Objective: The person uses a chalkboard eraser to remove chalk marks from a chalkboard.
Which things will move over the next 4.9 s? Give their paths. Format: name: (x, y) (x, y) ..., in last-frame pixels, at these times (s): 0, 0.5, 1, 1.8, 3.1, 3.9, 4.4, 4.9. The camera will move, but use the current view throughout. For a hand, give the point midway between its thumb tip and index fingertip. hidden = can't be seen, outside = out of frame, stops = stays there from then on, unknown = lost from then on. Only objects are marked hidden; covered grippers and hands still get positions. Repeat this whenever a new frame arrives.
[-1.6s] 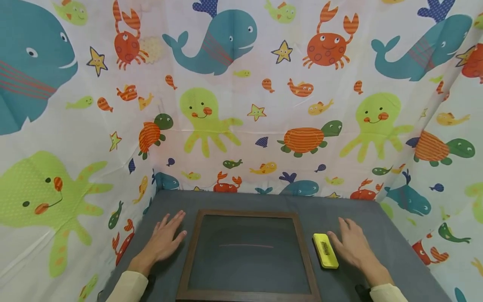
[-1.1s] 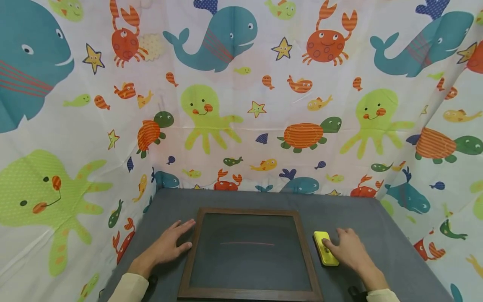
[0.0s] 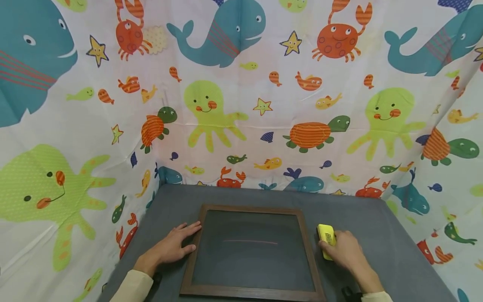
yellow chalkboard eraser: (328, 242) (306, 236) (286, 239) (276, 239) (217, 237) (220, 237) (240, 238) (272, 240)
right hand: (327, 240) (305, 235) (286, 238) (274, 238) (218, 234) (221, 232) (240, 234) (273, 236)

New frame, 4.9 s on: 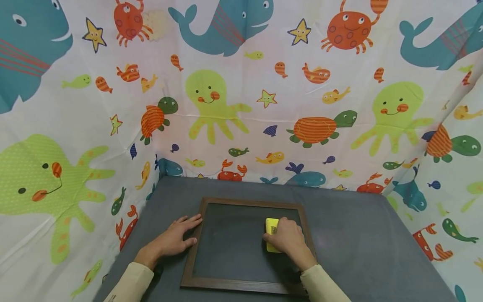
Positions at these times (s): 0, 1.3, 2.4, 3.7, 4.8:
yellow chalkboard eraser: (273, 235) (290, 236) (257, 232) (224, 229) (226, 245)
right hand: (274, 231) (289, 234) (257, 229) (225, 224) (226, 243)

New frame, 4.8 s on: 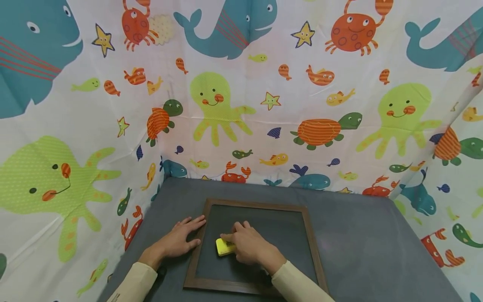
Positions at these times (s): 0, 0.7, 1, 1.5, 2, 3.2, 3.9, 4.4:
yellow chalkboard eraser: (229, 245) (234, 230) (246, 214) (302, 197) (334, 223) (332, 245) stops
right hand: (230, 243) (234, 229) (245, 211) (301, 192) (333, 217) (332, 238) (351, 200) (352, 209)

